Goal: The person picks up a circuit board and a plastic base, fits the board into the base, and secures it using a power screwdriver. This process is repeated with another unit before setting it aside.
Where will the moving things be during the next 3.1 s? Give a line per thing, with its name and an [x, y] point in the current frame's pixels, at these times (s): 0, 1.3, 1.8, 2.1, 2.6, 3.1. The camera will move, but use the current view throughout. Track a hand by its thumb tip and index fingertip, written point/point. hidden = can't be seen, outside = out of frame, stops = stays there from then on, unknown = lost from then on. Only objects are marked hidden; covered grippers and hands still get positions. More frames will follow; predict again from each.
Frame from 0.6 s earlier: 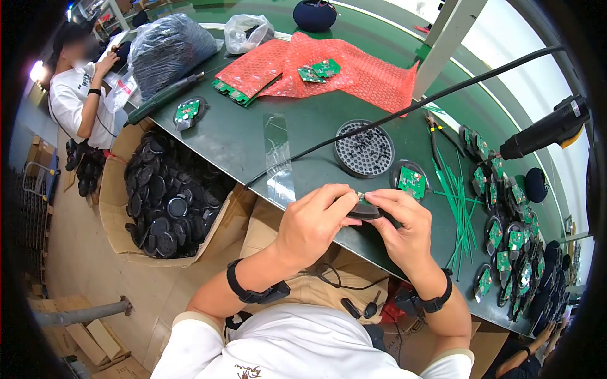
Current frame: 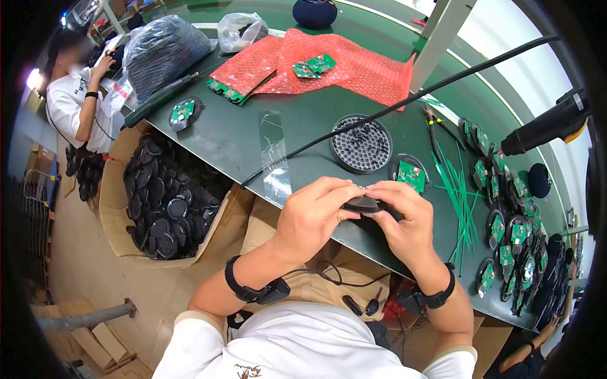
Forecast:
green circuit board: hidden [345, 210] [353, 208] [356, 210] stops
black plastic base: [361, 205] [345, 214] [352, 211] [355, 213] stops
left hand: [351, 211]/[357, 188] [335, 242]/[346, 220] [349, 251]/[357, 219] [350, 251]/[352, 215] stops
right hand: [370, 210]/[370, 191] [360, 241]/[358, 216] [363, 224]/[361, 200] [369, 216]/[361, 202] [372, 215]/[365, 204] [375, 219]/[366, 208]

